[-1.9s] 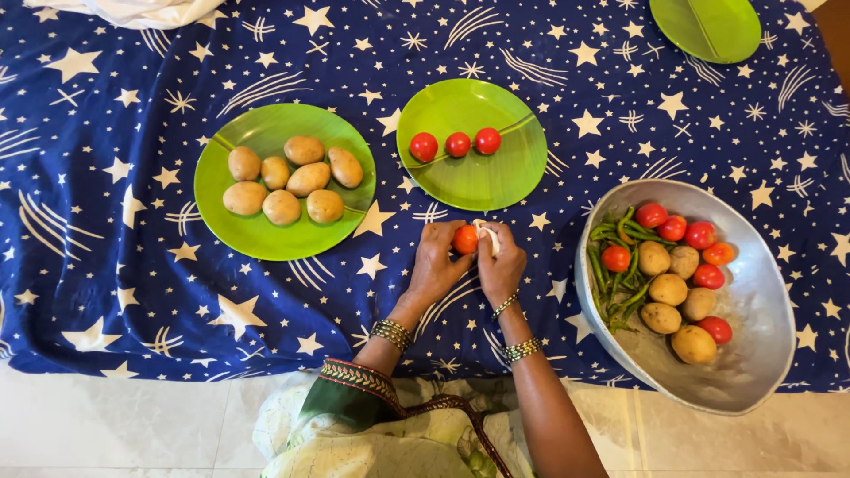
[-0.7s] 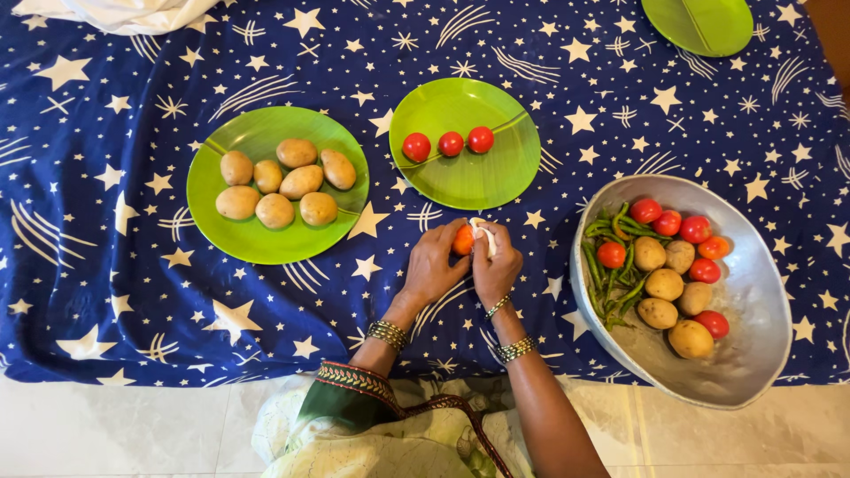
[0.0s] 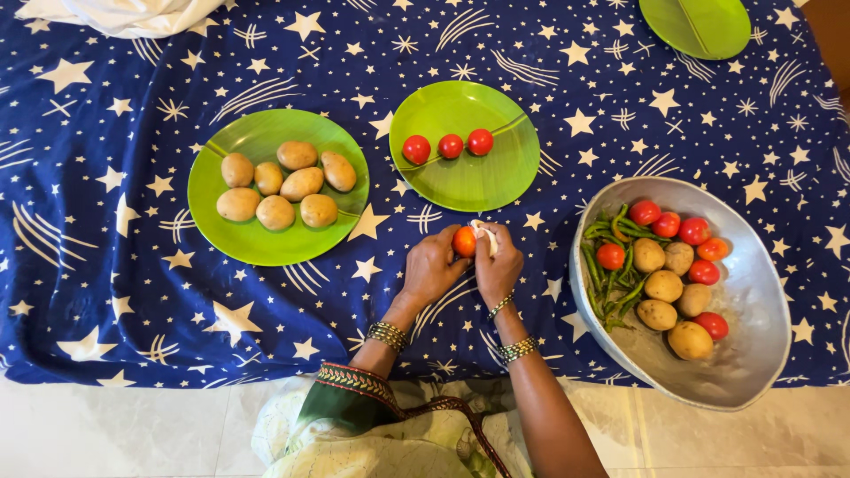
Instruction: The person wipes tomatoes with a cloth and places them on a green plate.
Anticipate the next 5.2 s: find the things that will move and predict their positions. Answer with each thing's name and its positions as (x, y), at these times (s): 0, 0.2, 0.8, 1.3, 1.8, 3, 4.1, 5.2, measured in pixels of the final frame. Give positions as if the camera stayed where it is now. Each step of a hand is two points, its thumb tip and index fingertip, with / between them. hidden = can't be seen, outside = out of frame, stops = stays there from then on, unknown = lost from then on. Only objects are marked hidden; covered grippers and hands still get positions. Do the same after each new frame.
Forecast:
left hand: (469, 259)/(458, 227) (470, 255)/(455, 238) (470, 258)/(458, 223) (470, 262)/(457, 225) (473, 258)/(449, 249) (460, 254)/(454, 222) (457, 258)/(459, 220) (465, 256)/(452, 230)

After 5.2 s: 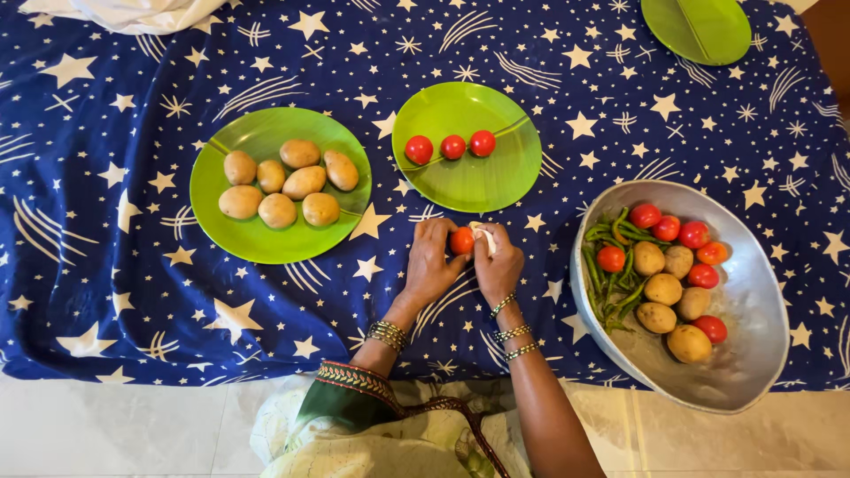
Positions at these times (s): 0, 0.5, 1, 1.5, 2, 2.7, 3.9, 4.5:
left hand: (466, 257)/(454, 230) (466, 256)/(457, 227) (453, 257)/(458, 219) (448, 258)/(452, 211) (458, 262)/(456, 218) (463, 261)/(454, 227) (465, 262)/(458, 228) (462, 259)/(463, 226)

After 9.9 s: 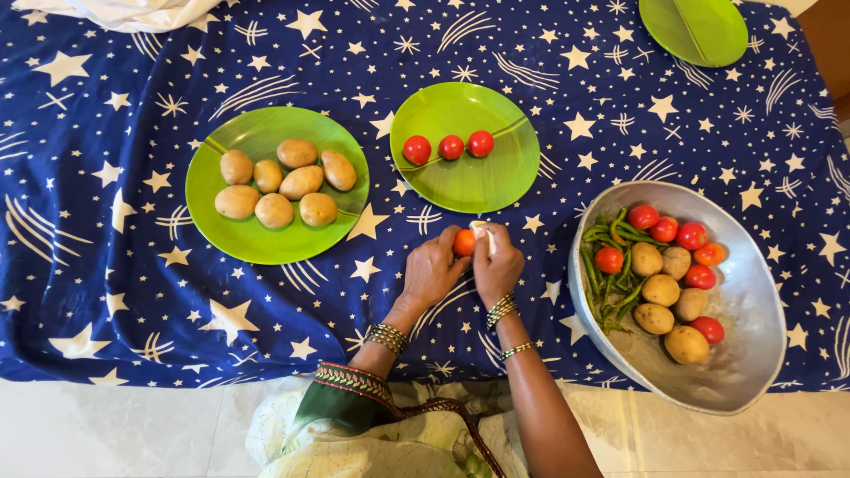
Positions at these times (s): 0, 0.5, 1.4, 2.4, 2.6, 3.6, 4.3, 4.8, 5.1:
orange-red tomato: (464, 242) (461, 241) (465, 239) (457, 243) (455, 239) (451, 240) stops
left hand: (469, 259)/(458, 231) (464, 255)/(456, 228) (467, 259)/(460, 224) (460, 255)/(454, 222) (459, 255)/(452, 223) (463, 248)/(440, 226) stops
right hand: (484, 231)/(481, 227) (476, 236)/(477, 230) (481, 232)/(482, 230) (472, 239)/(475, 239) (473, 236)/(475, 236) (470, 239)/(471, 237) (468, 240)/(470, 238) (469, 239)/(470, 237) (495, 229)/(487, 229)

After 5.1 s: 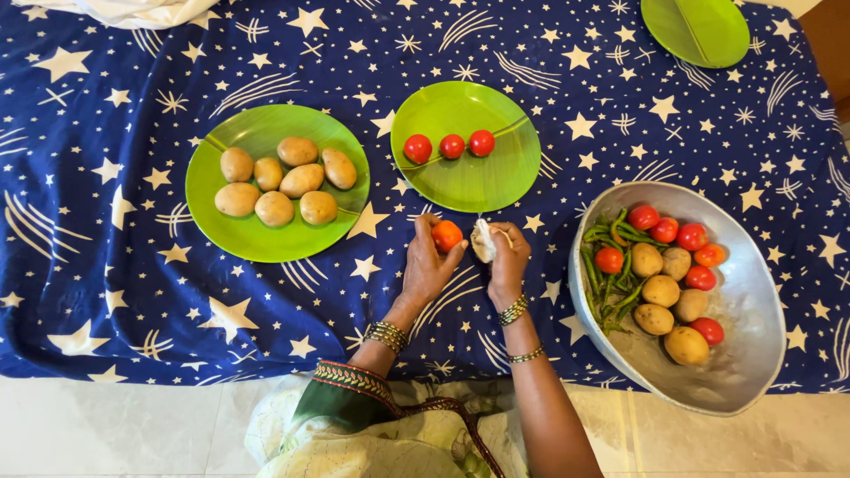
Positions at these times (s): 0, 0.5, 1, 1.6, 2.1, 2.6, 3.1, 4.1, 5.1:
small white cloth: (483, 240) (487, 240) (481, 242) (474, 244) (466, 241) (471, 236) (476, 227) (471, 232) (470, 232)
left hand: (465, 242)/(437, 221) (464, 240)/(452, 218) (478, 254)/(449, 218) (473, 257)/(449, 219) (457, 244)/(436, 213) (454, 244)/(437, 214) (460, 243)/(437, 216) (461, 247)/(446, 219) (457, 237)/(444, 218)
right hand: (495, 229)/(487, 228) (501, 227)/(491, 228) (488, 226)/(481, 232) (487, 226)/(476, 238) (479, 241)/(461, 231) (478, 235)/(472, 225) (475, 232)/(474, 219) (469, 236)/(466, 226) (468, 234)/(468, 226)

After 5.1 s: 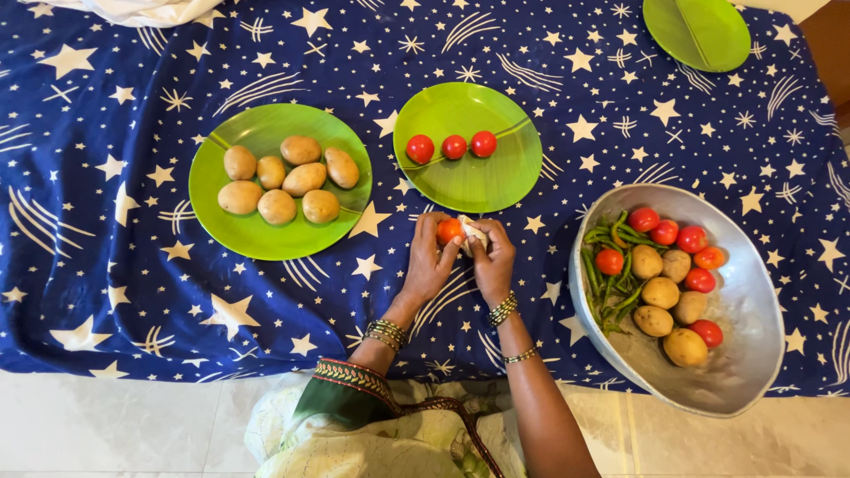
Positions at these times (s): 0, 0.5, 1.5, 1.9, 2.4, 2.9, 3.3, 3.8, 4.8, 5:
left hand: (459, 237)/(446, 218) (456, 238)/(438, 215) (449, 240)/(439, 207) (468, 246)/(452, 222) (450, 236)/(443, 206) (452, 251)/(463, 226) (448, 260)/(443, 234) (446, 256)/(448, 228) (452, 258)/(455, 224) (457, 257)/(450, 221)
right hand: (469, 234)/(469, 226) (466, 239)/(464, 232) (478, 230)/(479, 222) (486, 229)/(487, 221) (462, 237)/(464, 227) (477, 234)/(475, 226) (475, 243)/(472, 233) (470, 243)/(467, 235) (468, 244)/(465, 234) (464, 247)/(460, 236)

